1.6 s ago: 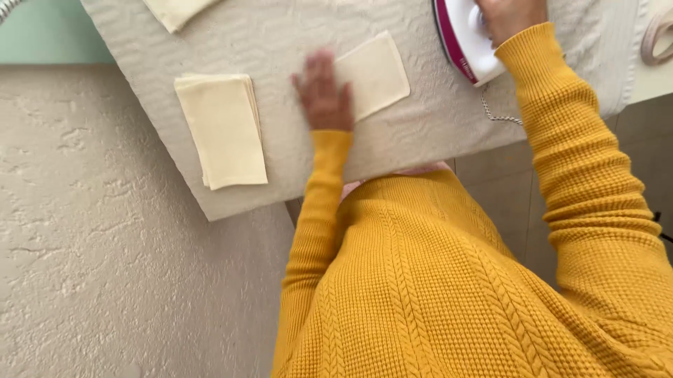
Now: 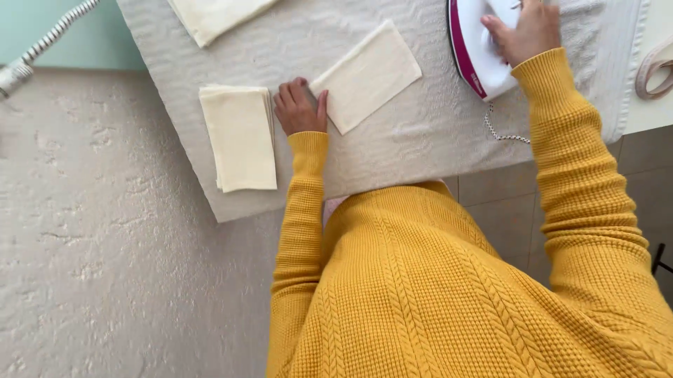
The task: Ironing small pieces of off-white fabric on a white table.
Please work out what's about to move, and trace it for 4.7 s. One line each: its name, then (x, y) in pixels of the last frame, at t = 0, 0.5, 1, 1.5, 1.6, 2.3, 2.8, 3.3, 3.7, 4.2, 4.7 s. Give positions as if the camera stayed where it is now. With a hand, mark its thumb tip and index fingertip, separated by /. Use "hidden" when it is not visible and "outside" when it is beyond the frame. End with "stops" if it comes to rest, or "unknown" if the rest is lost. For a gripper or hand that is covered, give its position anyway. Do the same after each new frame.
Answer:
white and magenta iron: (490, 31) (372, 47) (344, 79) (329, 81) (319, 74) (324, 80) (319, 73) (319, 71) (323, 80) (330, 71) (355, 62)
left hand: (328, 94)/(305, 83) (318, 83)/(305, 81) (310, 85)/(294, 75) (297, 107)/(289, 87) (298, 110)/(290, 88) (299, 108)/(288, 88) (297, 110)/(286, 88) (297, 108)/(286, 88) (295, 109)/(286, 88) (299, 111)/(289, 87) (340, 92)/(319, 64)
right hand: (484, 20)/(512, 16) (363, 47)/(391, 41) (334, 76)/(358, 64) (326, 82)/(348, 65) (321, 79)/(344, 63) (325, 77)/(351, 64) (321, 72)/(349, 60) (323, 71)/(351, 66) (323, 75)/(348, 64) (331, 63)/(360, 48) (357, 49)/(382, 38)

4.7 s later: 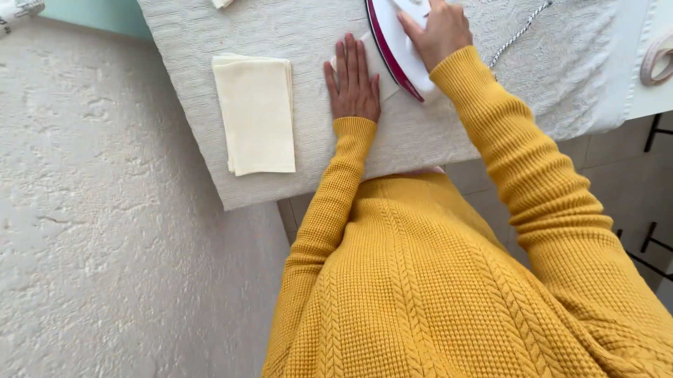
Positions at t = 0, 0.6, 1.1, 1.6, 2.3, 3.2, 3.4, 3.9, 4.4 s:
white and magenta iron: (408, 36) (424, 23) (433, 18) (515, 6) (500, 19) stops
off-white fabric piece: (379, 67) (379, 67) (379, 67) (406, 59) (253, 145) (255, 139) stops
off-white fabric piece: hidden hidden hidden hidden hidden outside (271, 15) (372, 74) (389, 99)
left hand: (377, 70)/(357, 37) (376, 69)/(356, 37) (375, 68)/(354, 36) (364, 69)/(349, 55) (250, 173)/(241, 173) (217, 151)/(195, 146) (275, 88)/(223, 53) (345, 112)/(344, 110) (348, 97)/(331, 94)
right hand: (403, 21)/(428, 11) outside/(443, 0) outside outside (238, 98)/(234, 83) outside (270, 39)/(273, 31) (412, 76)/(412, 72) (396, 87)/(404, 49)

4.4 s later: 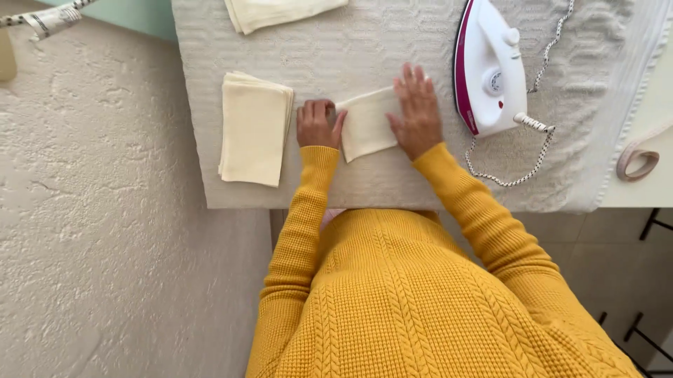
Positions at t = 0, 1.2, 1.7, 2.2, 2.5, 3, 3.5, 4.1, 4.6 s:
white and magenta iron: (491, 68) (433, 110) (412, 99) (388, 104) (370, 107) (355, 119) (345, 111) (345, 107) (342, 99)
off-white fabric piece: (383, 122) (397, 93) stops
left hand: (344, 113)/(329, 107) (340, 98)/(326, 91) (331, 95)/(321, 96) (335, 97)/(323, 97) (331, 93)/(322, 92) (319, 121)/(315, 103) (314, 137)/(308, 112) stops
right hand: (388, 110)/(398, 77) (426, 96)/(440, 98) (404, 91)/(420, 93) (380, 96)/(400, 98) (360, 100)/(383, 98) (341, 107)/(362, 99) (340, 106)/(364, 101) (338, 99)/(362, 96) (339, 95)/(362, 94)

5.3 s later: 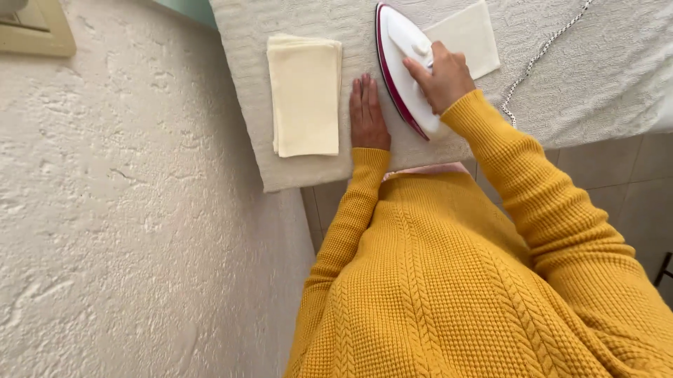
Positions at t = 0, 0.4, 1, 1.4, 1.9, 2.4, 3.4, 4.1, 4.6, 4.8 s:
white and magenta iron: (412, 71) (414, 64) (407, 62) (412, 73) (407, 68) (401, 68) (410, 67) (435, 56) (443, 40) (454, 49)
left hand: (373, 104)/(371, 78) (383, 99)/(369, 74) (375, 94)/(366, 68) (376, 98)/(367, 73) (373, 97)/(366, 70) (369, 99)/(365, 72) (367, 105)/(363, 76) (395, 74)/(390, 43) (412, 71)/(398, 37) (415, 71)/(402, 37)
right hand: (403, 54)/(424, 55) (407, 51)/(429, 49) (405, 49)/(428, 49) (406, 58)/(429, 55) (403, 55)/(422, 52) (397, 52)/(416, 49) (400, 45)/(422, 43) (432, 39)/(451, 44) (442, 30)/(466, 28) (447, 29)/(468, 30)

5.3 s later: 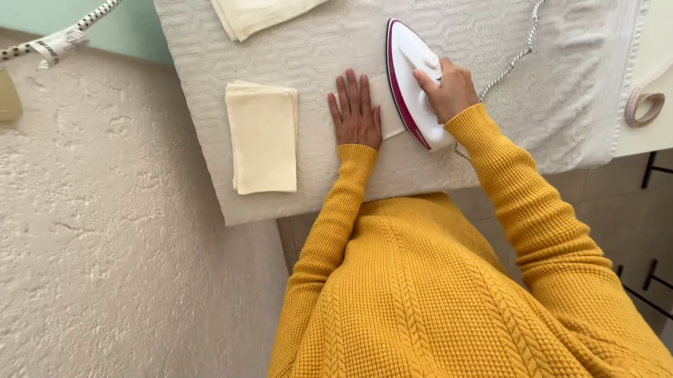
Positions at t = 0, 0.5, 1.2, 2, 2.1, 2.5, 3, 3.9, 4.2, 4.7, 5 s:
white and magenta iron: (420, 86) (432, 78) (440, 75) (450, 74) (449, 77) (453, 77) (503, 42) (508, 43) (508, 43) (496, 57) (425, 67)
off-white fabric piece: (386, 107) (386, 107) (386, 107) (386, 107) (386, 107) (386, 107) (430, 85) (474, 41) (444, 77) (421, 102) (421, 102)
left hand: (379, 106)/(363, 76) (378, 100)/(356, 72) (377, 102)/(354, 76) (378, 100)/(355, 73) (377, 100)/(354, 72) (378, 99)/(354, 72) (361, 96)/(344, 75) (349, 86)/(345, 82) (362, 132)/(367, 130) (353, 102)/(333, 97) (355, 96)/(335, 89)
right hand: (414, 66)/(431, 63) (427, 64)/(444, 66) (439, 56)/(449, 56) (452, 54)/(462, 62) (452, 59)/(462, 67) (452, 54)/(461, 62) (490, 25)/(516, 9) (424, 38)/(432, 33) (444, 83)/(442, 87) (492, 48)/(494, 56) (420, 58)/(439, 59)

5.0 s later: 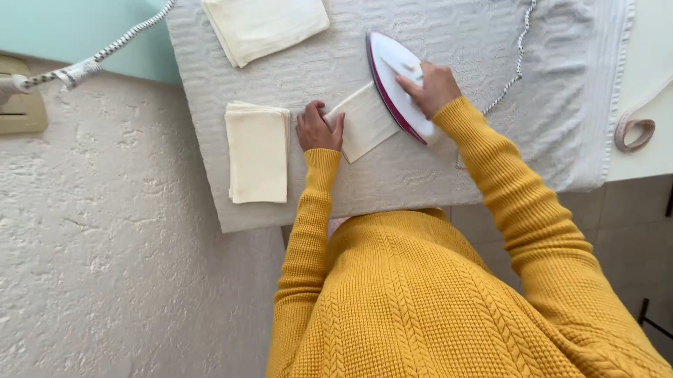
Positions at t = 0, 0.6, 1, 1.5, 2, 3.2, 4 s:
white and magenta iron: (404, 86) (382, 90) (370, 105) (349, 113) (343, 114) stops
left hand: (341, 114)/(323, 108) (329, 107)/(320, 111) (324, 107)/(317, 109) (315, 140)/(314, 126) (318, 153)/(313, 130) (283, 190)/(292, 171) (246, 112)/(233, 99)
right hand: (399, 79)/(419, 79) (377, 89)/(397, 80) (362, 99)/(381, 87) (343, 112)/(362, 107) (338, 111)/(360, 105) (330, 115)/(353, 109) (332, 113)/(354, 104)

